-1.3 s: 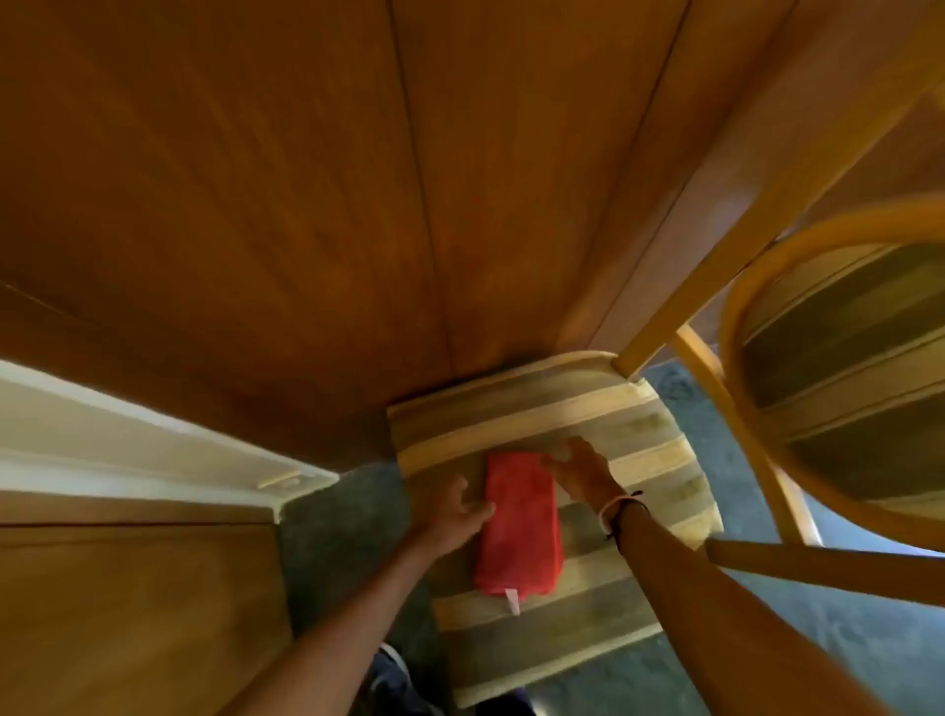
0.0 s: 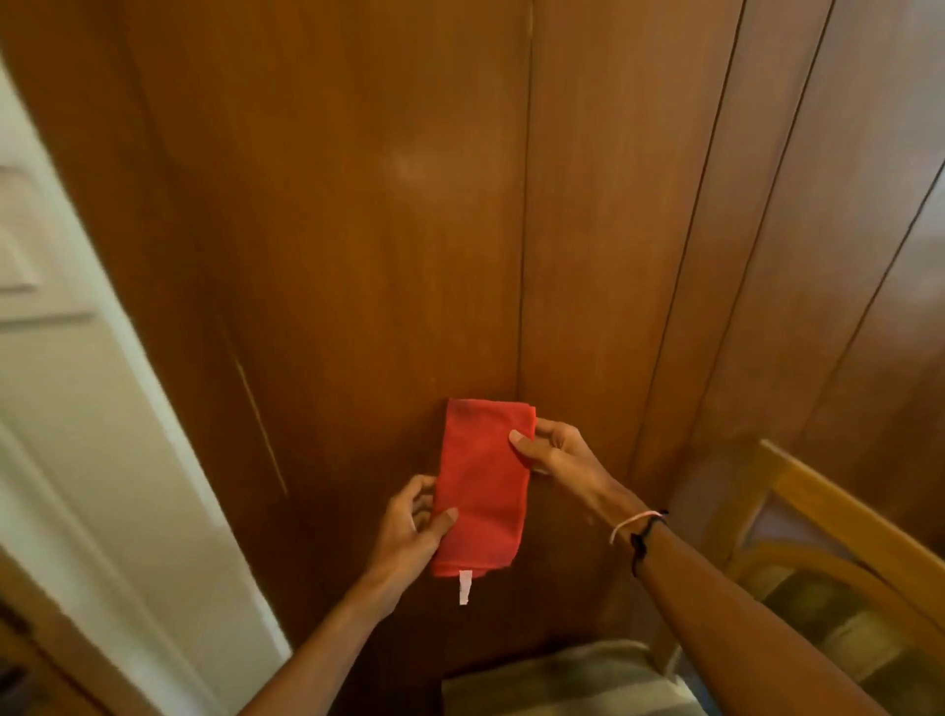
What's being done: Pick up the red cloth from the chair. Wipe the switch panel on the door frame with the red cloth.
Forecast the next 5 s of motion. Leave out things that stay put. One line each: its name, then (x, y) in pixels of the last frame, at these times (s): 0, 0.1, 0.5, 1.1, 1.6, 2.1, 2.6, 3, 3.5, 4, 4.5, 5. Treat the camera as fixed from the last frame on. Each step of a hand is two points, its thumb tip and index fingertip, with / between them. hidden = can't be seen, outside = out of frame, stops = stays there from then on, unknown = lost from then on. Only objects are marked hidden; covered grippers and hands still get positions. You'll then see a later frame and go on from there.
red cloth: (483, 487) (455, 447) (207, 296) outside outside outside outside outside outside outside outside outside
left hand: (460, 507)/(453, 489) (433, 468)/(420, 445) (215, 342)/(125, 238) (4, 277)/outside (11, 176)/outside (3, 174)/outside (23, 210)/outside outside (1, 215)/outside outside outside (16, 243)/outside
right hand: (509, 435)/(496, 432) (491, 390)/(474, 393) (297, 230)/(273, 232) outside (181, 92)/outside (175, 89)/outside (172, 86)/outside (175, 88)/outside stops

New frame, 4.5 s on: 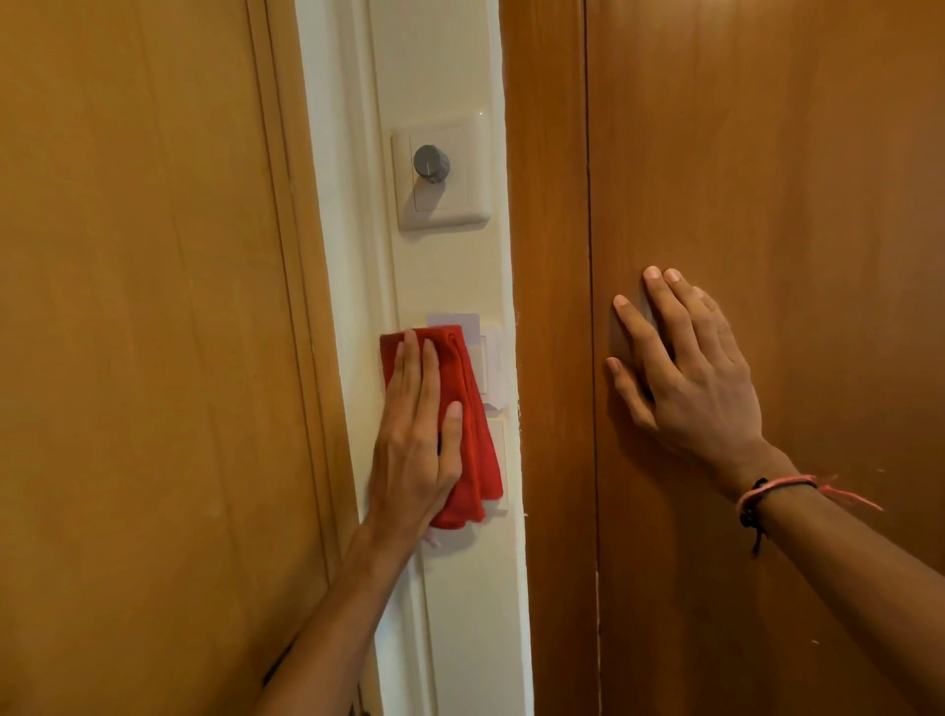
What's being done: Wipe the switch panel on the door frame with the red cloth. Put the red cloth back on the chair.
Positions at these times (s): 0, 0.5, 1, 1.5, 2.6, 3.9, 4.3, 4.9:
red cloth: (440, 425) (451, 465) (457, 456) (450, 443) (444, 462) (471, 474) (569, 462) (919, 591)
left hand: (455, 406)/(428, 350) (485, 457)/(461, 405) (472, 430)/(436, 384) (462, 419)/(430, 365) (468, 442)/(442, 388) (461, 440)/(453, 399) (554, 448)/(477, 383) (885, 639)/(854, 591)
right hand: (616, 353)/(635, 288) (616, 352)/(636, 287) (617, 353)/(637, 289) (617, 354)/(635, 288) (616, 355)/(635, 287) (485, 392)/(500, 374) (593, 359)/(593, 361) (923, 451)/(930, 456)

